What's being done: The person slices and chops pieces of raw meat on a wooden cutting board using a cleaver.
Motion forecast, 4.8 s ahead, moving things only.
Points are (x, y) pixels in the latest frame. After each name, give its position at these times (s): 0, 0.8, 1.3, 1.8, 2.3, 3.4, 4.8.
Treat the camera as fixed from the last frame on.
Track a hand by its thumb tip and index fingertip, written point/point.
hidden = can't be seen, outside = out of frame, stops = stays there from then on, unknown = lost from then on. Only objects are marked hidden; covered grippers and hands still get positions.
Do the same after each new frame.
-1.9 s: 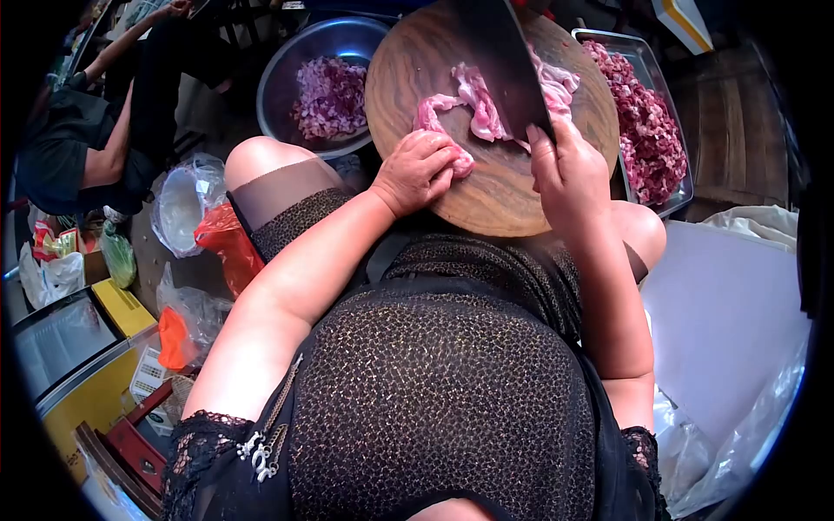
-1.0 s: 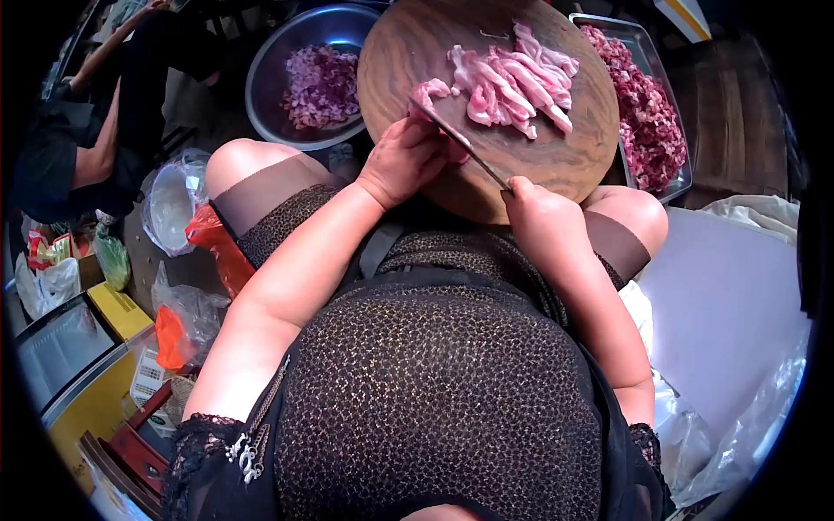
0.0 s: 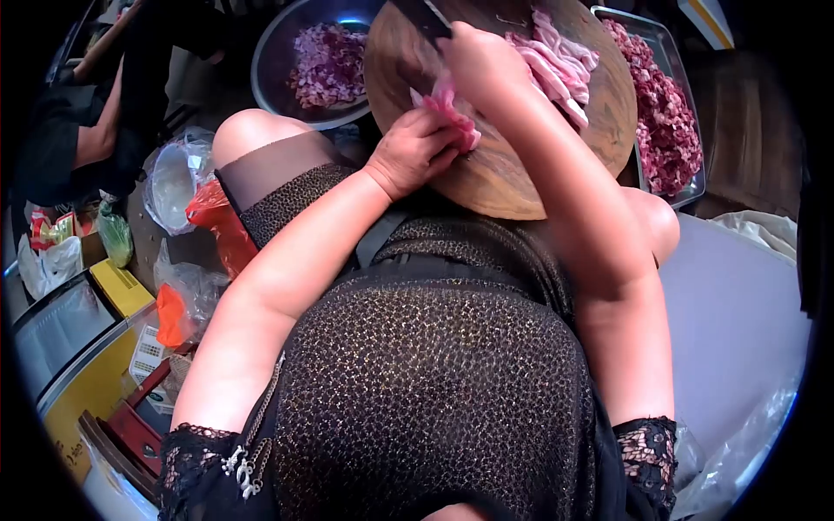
cleaver: (426, 21) (414, 81) (502, 113) (454, 126) (482, 138) (668, 69) (612, 89)
piece of raw pork: (448, 117) (434, 104) (438, 131) (443, 143) (424, 124) (495, 150) (495, 150)
pile of raw pork strips: (554, 65) (554, 65) (554, 65) (554, 65) (554, 65) (554, 58) (506, 2)
left hand: (455, 150)/(462, 136) (453, 149)/(461, 133) (419, 148)/(431, 132) (430, 149)/(445, 142) (404, 119)/(399, 110) (556, 117)/(593, 115) outside
right hand: (445, 49)/(457, 49) (468, 126)/(474, 121) (539, 176)/(554, 179) (502, 174)/(513, 175) (528, 178)/(539, 177) (661, 104)/(651, 109) (615, 136)/(620, 142)

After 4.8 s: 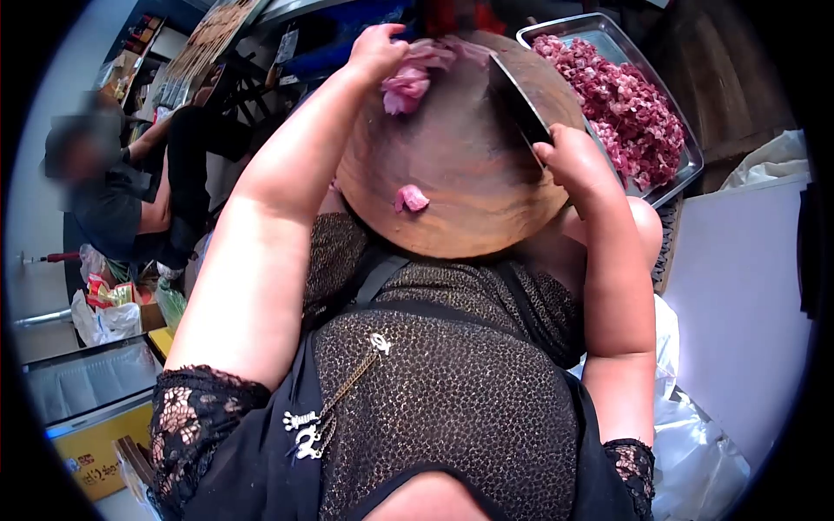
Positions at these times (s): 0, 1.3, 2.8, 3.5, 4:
cleaver: (520, 103) (469, 164) (453, 174) (447, 174) (436, 126)
piece of raw pork: (412, 198) (440, 169) (433, 155) (428, 165) hidden
left hand: (406, 41)/(398, 24) (441, 172)/(427, 175) (443, 170)/(445, 159) (434, 178)/(438, 167) (422, 178)/(423, 163)
right hand: (538, 146)/(551, 149) (497, 200)/(502, 193) (498, 208)/(503, 207) (495, 208)/(500, 212) (470, 160)/(476, 163)

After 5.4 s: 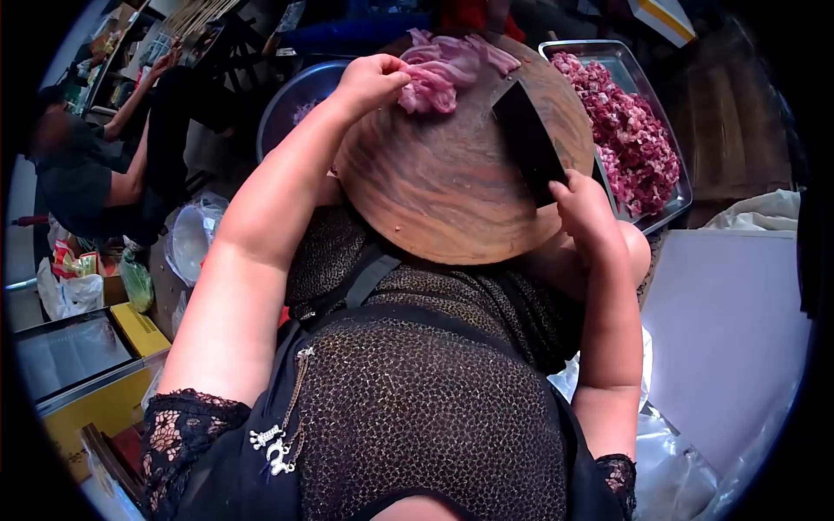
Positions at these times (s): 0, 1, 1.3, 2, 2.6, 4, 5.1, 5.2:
cleaver: (530, 145) (526, 145) (526, 143) (527, 146) (496, 158) (516, 133) stops
raw pork strip: (414, 91) (435, 191) stops
raw pork strip: hidden (444, 104) (418, 83) (419, 176) (428, 175) (420, 182) stops
raw pork strip: hidden hidden hidden hidden hidden (436, 93) (425, 151) (427, 156)
left hand: (408, 75)/(409, 73) (434, 111)/(451, 96) (434, 56)/(438, 54) (445, 167)/(436, 146) (392, 196)/(398, 183) (433, 82)/(432, 81) (440, 147)/(432, 143) (445, 146)/(435, 144)
right hand: (553, 183)/(556, 188) (542, 180)/(542, 190) (543, 183)/(541, 189) (541, 186)/(542, 193) (521, 194)/(524, 201) (530, 177)/(528, 183) stops

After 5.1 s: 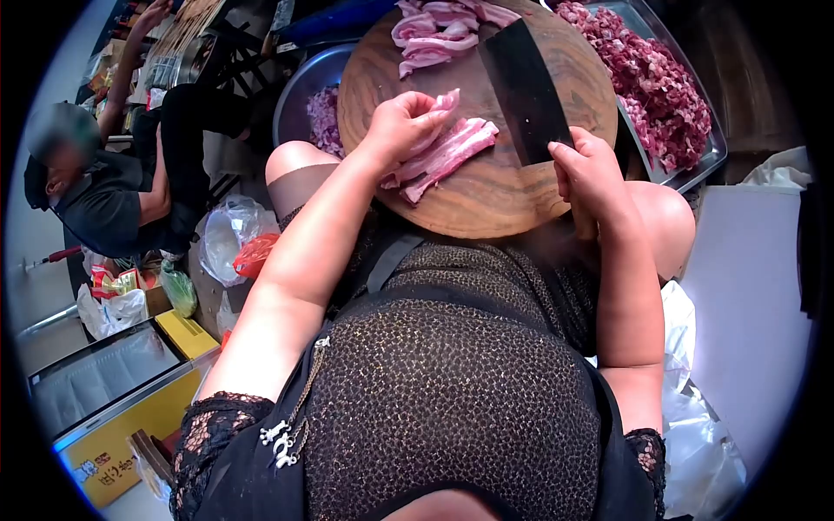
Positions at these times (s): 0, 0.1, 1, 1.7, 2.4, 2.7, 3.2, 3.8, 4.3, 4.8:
cleaver: (526, 95) (524, 95) (489, 124) (498, 107) (489, 141) (498, 136) (482, 147) (484, 142) (431, 105) (490, 154)
raw pork strip: (431, 122) (435, 127) (425, 141) (410, 147) hidden hidden hidden hidden hidden hidden
left hand: (446, 116)/(438, 113) (452, 114)/(442, 114) (406, 147)/(401, 138) (364, 167)/(359, 144) (469, 153)/(482, 125) (469, 144)/(473, 123) (475, 144)/(473, 129) (469, 150)/(478, 119) (469, 152)/(471, 117) (462, 158)/(466, 136)
right hand: (551, 144)/(550, 151) (546, 142)/(546, 146) (523, 158)/(530, 164) (526, 155)/(531, 163) (534, 190)/(532, 175) (541, 187)/(538, 170) (535, 192)/(532, 180) (542, 190)/(541, 185) (483, 130)/(486, 132) (536, 198)/(543, 200)

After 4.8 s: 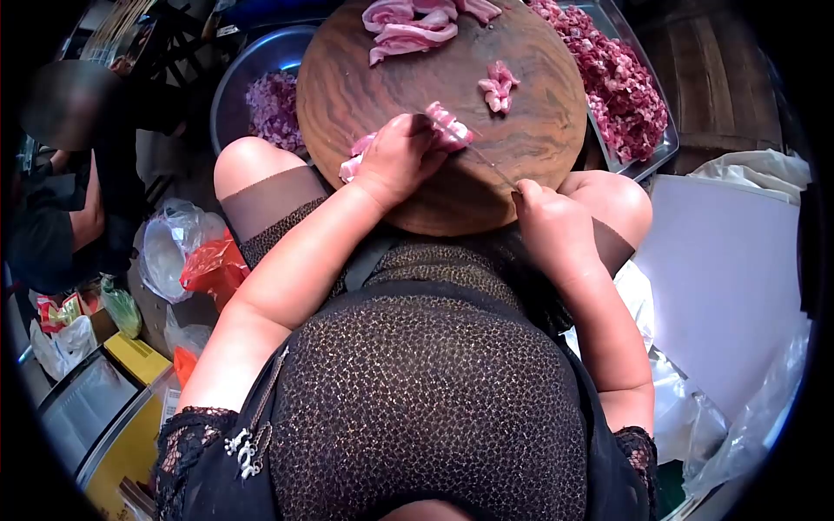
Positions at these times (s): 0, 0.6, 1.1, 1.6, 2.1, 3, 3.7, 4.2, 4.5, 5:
cleaver: (474, 152) (430, 60) (456, 150) (445, 125) (381, 118) (402, 147) (428, 171) (336, 123) (439, 141) (399, 179)
left hand: (440, 154)/(446, 131) (441, 154)/(444, 132) (438, 159)/(440, 142) (409, 161)/(414, 141) (416, 164)/(418, 146) (405, 170)/(410, 153) (385, 173)/(375, 149) (388, 178)/(390, 156) (388, 179)/(385, 153) (371, 179)/(373, 167)
right hand: (522, 198)/(528, 199) (472, 104)/(483, 101) (510, 202)/(512, 201) (488, 180)/(499, 178) (432, 156)/(438, 153) (451, 193)/(460, 196) (472, 222)/(484, 219) (397, 158)/(400, 153) (481, 190)/(495, 190) (449, 224)/(465, 226)

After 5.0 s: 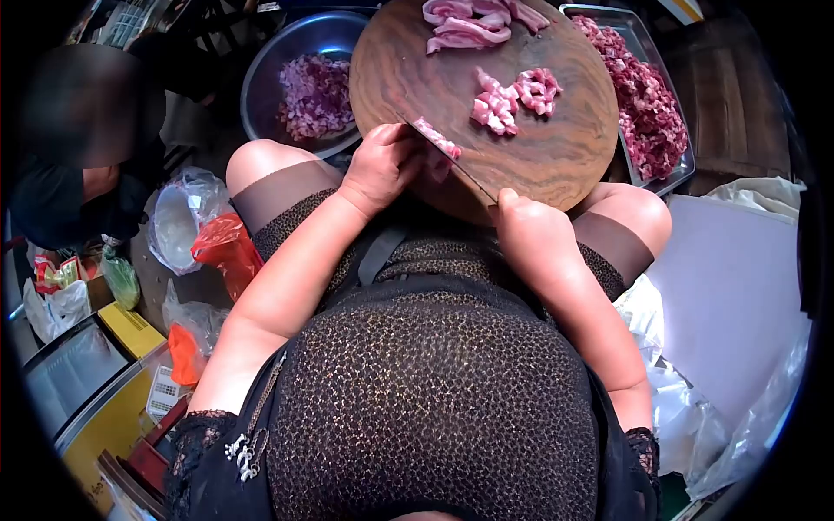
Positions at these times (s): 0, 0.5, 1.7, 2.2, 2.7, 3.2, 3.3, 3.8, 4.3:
cleaver: (452, 162) (408, 118) (446, 130) (444, 173) (377, 121) (554, 98) (565, 86) (575, 88) (568, 97)
pile of diced pork: (515, 98) (515, 98) (515, 98) (515, 98) (515, 98) (566, 81) (570, 82) (589, 90) (589, 90)
left hand: (422, 160)/(426, 148) (423, 162)/(426, 141) (424, 171)/(420, 138) (415, 168)/(424, 164) (431, 188)/(430, 177) (500, 110)/(523, 99) (521, 106)/(549, 99) (464, 43)/(463, 22) (458, 5)/outside
right hand: (497, 210)/(511, 214) (459, 158)/(472, 158) (487, 168)/(502, 167) (493, 216)/(507, 212) (434, 162)/(442, 160) (579, 142)/(586, 147) (583, 132)/(587, 139) (587, 128)/(586, 139) (582, 136)/(578, 143)

